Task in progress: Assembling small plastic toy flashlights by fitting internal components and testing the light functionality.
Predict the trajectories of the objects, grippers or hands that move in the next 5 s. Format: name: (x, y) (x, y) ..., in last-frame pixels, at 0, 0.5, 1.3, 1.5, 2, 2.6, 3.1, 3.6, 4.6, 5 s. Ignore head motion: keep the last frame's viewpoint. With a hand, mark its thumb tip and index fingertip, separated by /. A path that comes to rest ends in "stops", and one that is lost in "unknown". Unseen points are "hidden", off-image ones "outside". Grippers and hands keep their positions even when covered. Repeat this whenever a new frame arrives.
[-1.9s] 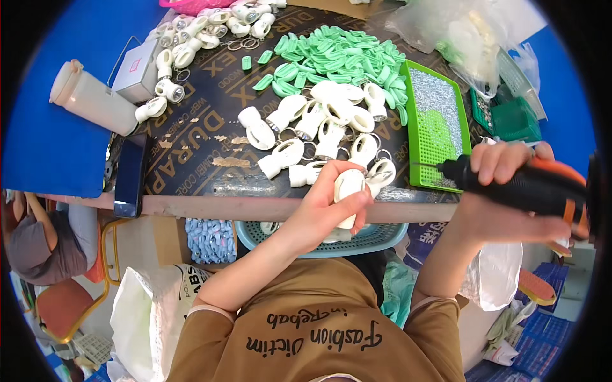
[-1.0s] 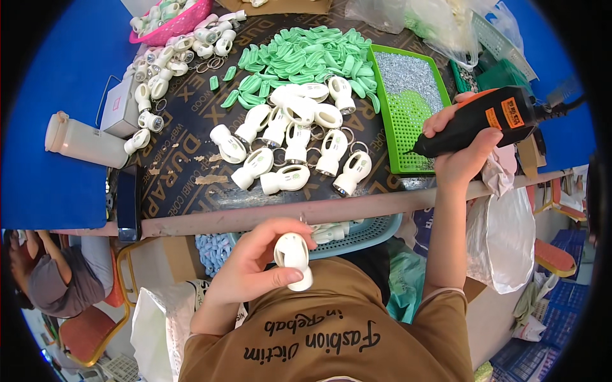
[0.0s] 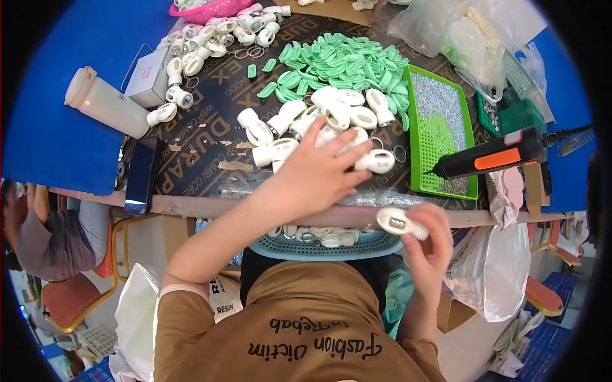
black and orange electric screwdriver: (491, 156) (491, 156) (491, 156) (491, 156) (491, 156) (491, 156) (491, 156) (491, 156) (498, 155) (520, 153)
white toy flashlight: (402, 223) (354, 207) (358, 202) (359, 200) (353, 199) (350, 200) (348, 200) (353, 198) stops
mint green battery cover: hidden hidden hidden hidden (374, 203) (344, 202) (341, 202) (343, 200) stops
left hand: (352, 191)/(364, 175) (342, 227)/(351, 180) (345, 219)/(348, 193) (348, 217)/(353, 189) (343, 214)/(346, 189) (345, 214)/(345, 191) (344, 215)/(342, 193) (342, 215)/(343, 191) (343, 217)/(348, 203) (344, 215)/(346, 206)
right hand: (401, 236)/(409, 216) (362, 219)/(367, 199) (375, 71)/(372, 63) (370, 62)/(363, 48) (378, 209)/(376, 189) (354, 216)/(346, 201) (357, 215)/(345, 199) (362, 209)/(345, 198) (483, 174)/(492, 130) (501, 138)/(511, 112)

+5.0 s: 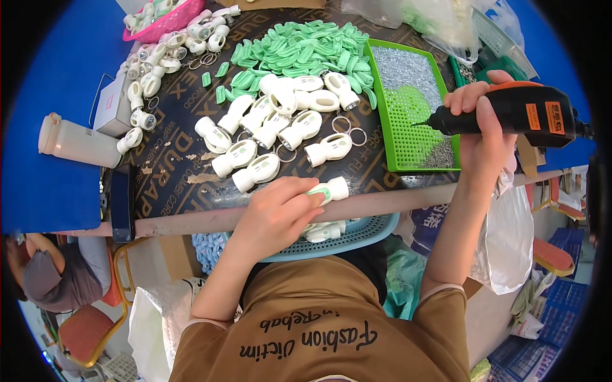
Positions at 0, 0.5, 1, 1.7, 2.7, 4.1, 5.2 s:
black and orange electric screwdriver: (505, 113) (504, 143) (498, 140) (465, 167) (419, 165) (455, 111) (455, 111)
white toy flashlight: (326, 192) (327, 191) (328, 191) (331, 190) (332, 190) (332, 210) (340, 211)
mint green battery cover: (320, 195) (320, 194) (321, 194) (326, 191) (327, 192) (316, 213) hidden
left hand: (320, 209)/(319, 200) (319, 210)/(317, 199) (318, 210)/(318, 199) (322, 208)/(322, 196) (322, 207)/(326, 195) (325, 229)/(309, 199) (314, 197)/(352, 219)
right hand: (480, 99)/(486, 68) (498, 122)/(494, 109) (491, 118)/(486, 108) (564, 249)/(491, 99) (523, 224)/(403, 112) (385, 214)/(376, 168) (375, 204)/(327, 182)

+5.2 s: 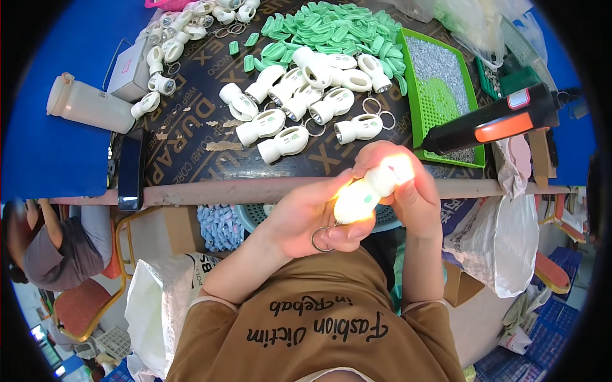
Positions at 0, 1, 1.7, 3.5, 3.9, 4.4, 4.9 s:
white toy flashlight: (371, 189) (351, 183) (357, 191) (340, 194) (338, 194) (338, 195) (332, 188)
left hand: (345, 173)/(380, 200) (344, 188)/(370, 170) (349, 201)/(375, 177) (329, 205)/(357, 181) (326, 208)/(354, 179) (326, 209)/(353, 180) (321, 200)/(349, 179)
right hand: (410, 185)/(359, 159) outside unknown

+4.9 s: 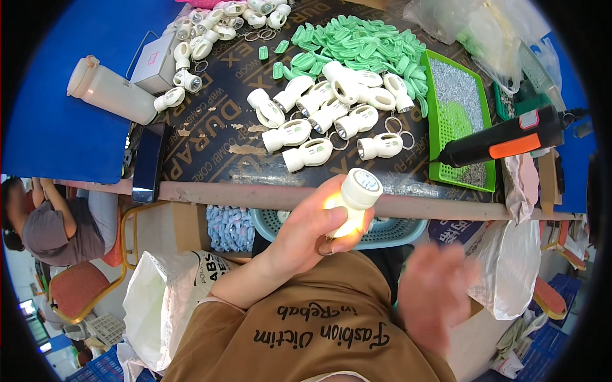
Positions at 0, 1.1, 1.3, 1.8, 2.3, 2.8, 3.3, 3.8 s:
white toy flashlight: (353, 202) (352, 205) (351, 204) (346, 205) (340, 238) hidden hidden hidden
white toy flashlight: (381, 146) (381, 146) (381, 146) (381, 146) (381, 146) (395, 139) (394, 155) (387, 187)
left hand: (343, 212)/(368, 194) (340, 216)/(368, 197) (339, 214)/(367, 195) (333, 215)/(363, 197) (339, 253)/(344, 228) (385, 166)/(392, 153) (400, 153)/(403, 128) (380, 222)/(389, 147)

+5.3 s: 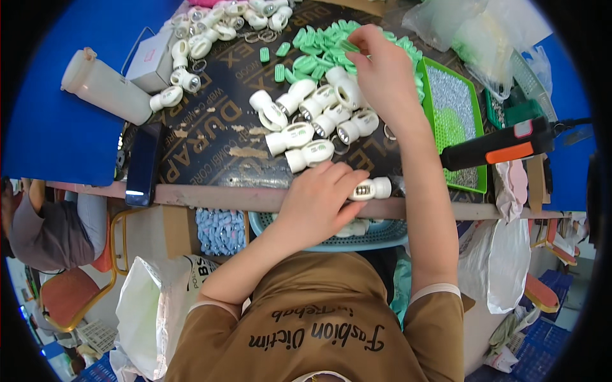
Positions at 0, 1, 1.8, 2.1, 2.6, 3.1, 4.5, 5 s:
black and orange electric screwdriver: (497, 146) (497, 146) (497, 146) (497, 146) (496, 145) (517, 176) (527, 164) (523, 163)
mint green battery cover: (350, 46) (366, 190) (358, 192) (360, 192) (366, 193) (363, 190) stops
left hand: (360, 205)/(364, 176) (361, 206)/(364, 177) (359, 204)/(361, 183) (360, 205)/(363, 178) (359, 208)/(361, 192) (359, 206)/(365, 193) (355, 208)/(355, 194) (355, 207)/(355, 193)
right hand: (355, 55)/(355, 46) (385, 202)/(378, 189) (375, 208)/(365, 191) (378, 206)/(367, 192) (493, 167)/(519, 139) (510, 188)/(524, 139) (529, 154)/(516, 136) (526, 151)/(512, 135)

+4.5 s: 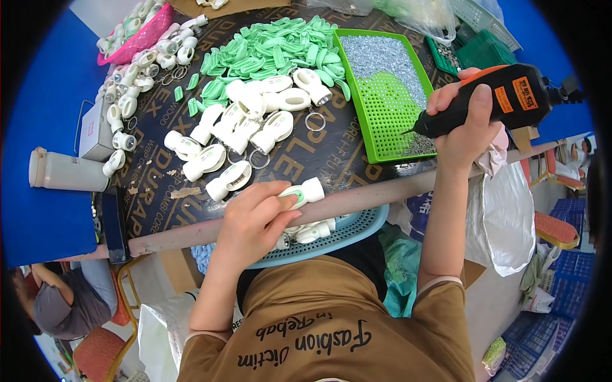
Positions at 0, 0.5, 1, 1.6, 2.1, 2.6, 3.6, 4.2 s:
black and orange electric screwdriver: (485, 101) (479, 101) (478, 100) (438, 132) (357, 149) (349, 150) (312, 166) (318, 167)
right hand: (482, 87)/(461, 72) (478, 85)/(457, 72) (475, 83)/(461, 75) (565, 155)/(461, 41) (532, 211)/(363, 66) (527, 209)/(344, 65) (510, 280)/(318, 123) (488, 271)/(331, 103)

